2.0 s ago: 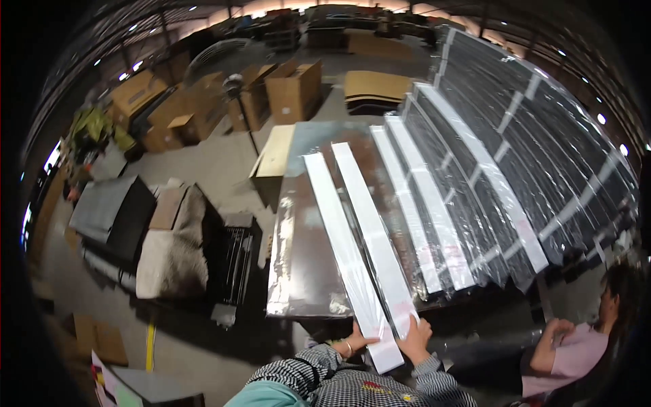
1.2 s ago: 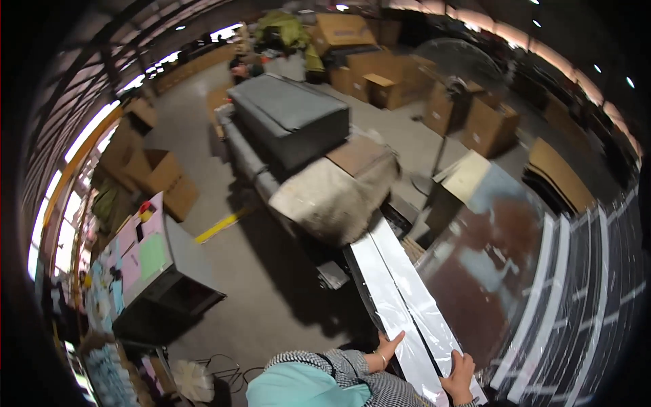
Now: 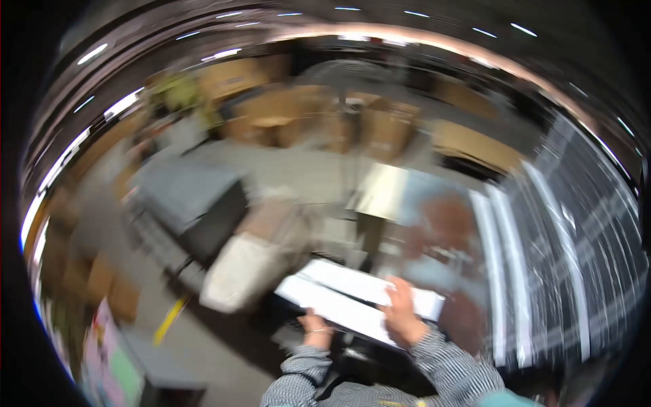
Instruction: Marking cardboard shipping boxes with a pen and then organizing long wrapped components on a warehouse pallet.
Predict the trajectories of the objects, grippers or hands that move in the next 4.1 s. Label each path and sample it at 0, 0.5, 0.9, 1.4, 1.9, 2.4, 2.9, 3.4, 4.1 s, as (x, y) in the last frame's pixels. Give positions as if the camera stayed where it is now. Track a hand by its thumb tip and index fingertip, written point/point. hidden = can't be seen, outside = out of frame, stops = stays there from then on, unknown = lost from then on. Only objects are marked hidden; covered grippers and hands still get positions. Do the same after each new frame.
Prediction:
long white-topped wrapped bundle: (331, 305) (461, 342) (461, 342) hidden hidden hidden hidden hidden hidden
long white-topped wrapped bundle: (358, 285) (463, 317) (463, 317) hidden hidden hidden hidden hidden hidden
long white-topped wrapped bundle: (567, 244) (580, 253) (546, 275) (429, 298) (389, 327) (341, 348) (315, 324) (316, 308) (285, 302)
long white-topped wrapped bundle: hidden hidden (548, 268) (511, 252) (407, 310) (358, 322) (333, 301) (339, 286) (293, 282)
left hand: (308, 307)/(319, 307) (422, 334)/(429, 341) (490, 322)/(495, 322) (406, 373)/(394, 358) (406, 367)/(392, 365) (376, 363)/(356, 372) (329, 327)/(322, 339) (288, 304)/(294, 305) (352, 351)/(357, 350)
right hand: (382, 306)/(385, 289) (572, 329)/(588, 315) (549, 336)/(561, 316) (501, 340)/(521, 317) (442, 399)/(461, 373) (438, 381)/(435, 359) (401, 344)/(392, 325) (360, 308)/(359, 292) (499, 330)/(515, 314)

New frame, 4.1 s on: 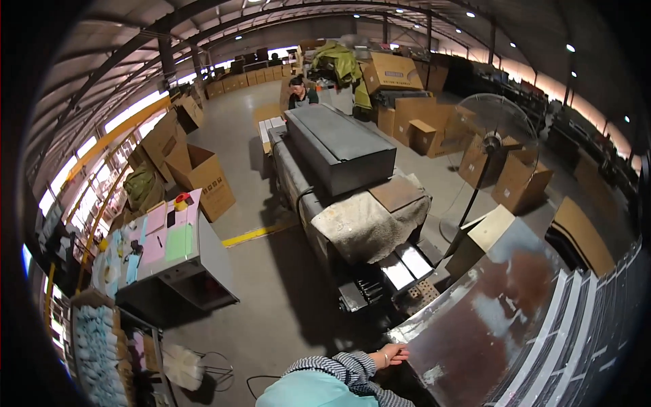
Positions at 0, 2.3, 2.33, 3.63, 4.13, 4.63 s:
long white-topped wrapped bundle: hidden hidden hidden hidden (569, 313) (474, 291)
long white-topped wrapped bundle: hidden hidden hidden hidden (582, 329) (488, 308)
long white-topped wrapped bundle: hidden hidden hidden hidden (597, 346) (521, 306)
long white-topped wrapped bundle: hidden hidden hidden hidden (574, 367) (537, 316)
left hand: (405, 344)/(408, 347) (582, 254)/(588, 250) (587, 262)/(592, 257) unknown

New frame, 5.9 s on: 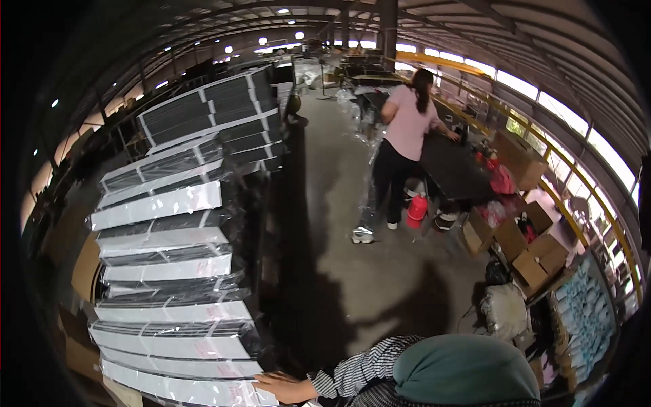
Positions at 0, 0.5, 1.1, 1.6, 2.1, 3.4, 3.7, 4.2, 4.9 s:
right hand: (275, 390)/(255, 381) (335, 405)/(323, 401) outside unknown

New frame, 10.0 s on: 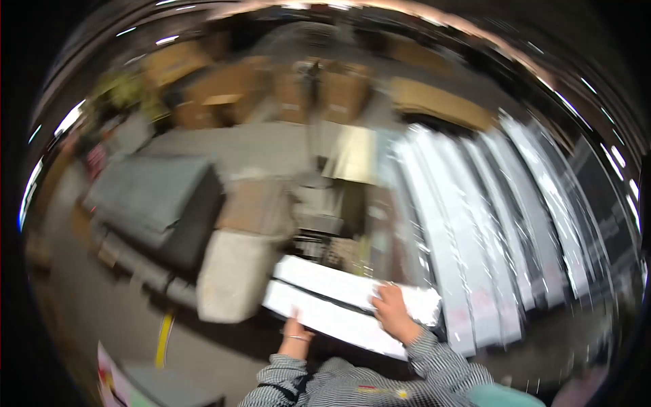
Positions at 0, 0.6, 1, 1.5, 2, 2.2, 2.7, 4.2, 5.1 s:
long white-topped wrapped bundle: (331, 318) (320, 278) hidden hidden hidden hidden hidden hidden hidden
long white-topped wrapped bundle: (351, 290) (333, 255) (333, 255) hidden hidden hidden hidden hidden hidden
long white-topped wrapped bundle: hidden (445, 248) (421, 275) (392, 305) (367, 345) (352, 365) (353, 332) hidden hidden
long white-topped wrapped bundle: hidden (469, 240) (461, 248) (413, 285) (387, 314) (372, 334) (367, 301) hidden hidden
long white-topped wrapped bundle: hidden hidden hidden (419, 251) (419, 251) (419, 251) (419, 251) (381, 288) (380, 325)
long white-topped wrapped bundle: hidden hidden hidden (441, 241) (441, 241) (441, 241) (441, 241) (429, 274) (402, 300)
left hand: (296, 304)/(305, 304) (433, 348)/(430, 342) (404, 357)/(387, 349) (401, 373)/(393, 359) (390, 375)/(381, 372) (380, 379)/(377, 379) (342, 323)/(346, 325) (390, 334)/(389, 332) (409, 365)/(394, 360)
right hand: (380, 313)/(375, 297) (452, 350)/(469, 327) (450, 346)/(462, 323) (426, 386)/(444, 360) (432, 403)/(442, 380) (439, 399)/(443, 375) (423, 329)/(415, 308) (431, 368)/(454, 347) (441, 378)/(452, 353)

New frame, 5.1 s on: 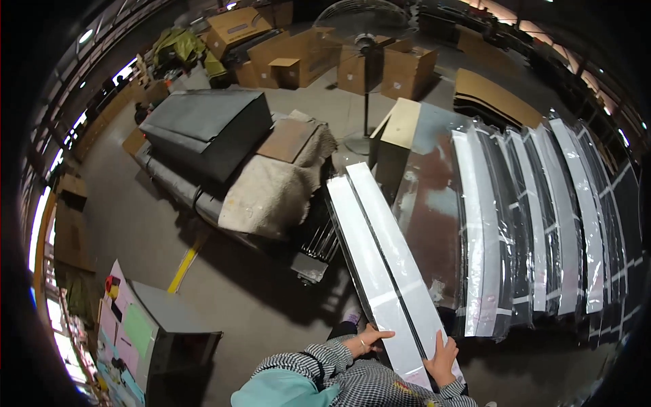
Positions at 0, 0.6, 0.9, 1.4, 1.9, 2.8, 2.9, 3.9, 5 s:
long white-topped wrapped bundle: (371, 275) (347, 264) (354, 230) (377, 216) (377, 216) hidden hidden hidden hidden
long white-topped wrapped bundle: (402, 259) (379, 247) (384, 211) (389, 193) (389, 193) hidden hidden hidden hidden
long white-topped wrapped bundle: (472, 229) (472, 229) (472, 229) (472, 229) (471, 229) (408, 272) (404, 274) (363, 249) hidden
long white-topped wrapped bundle: (490, 229) (490, 229) (490, 229) (494, 224) (499, 236) (435, 259) (431, 258) (396, 209) hidden
long white-topped wrapped bundle: hidden hidden hidden hidden (484, 229) (484, 229) (484, 229) (484, 229) (427, 251)
long white-topped wrapped bundle: hidden hidden hidden (515, 229) (515, 229) (515, 229) (515, 229) (515, 229) (495, 233)
left hand: (394, 333)/(383, 326) (358, 286)/(364, 290) (326, 248)/(335, 253) (417, 299)/(417, 306) (439, 316)/(440, 317) (420, 322)/(410, 318) (419, 322)/(406, 316) (324, 244)/(335, 250) (436, 334)/(428, 325)
right hand: (423, 358)/(442, 331) (415, 300)/(414, 270) (392, 245)/(389, 224) (489, 316)/(517, 303) (476, 333)/(498, 315) (443, 351)/(466, 325) (444, 353)/(466, 327) (407, 248)/(410, 225) (481, 316)/(504, 305)

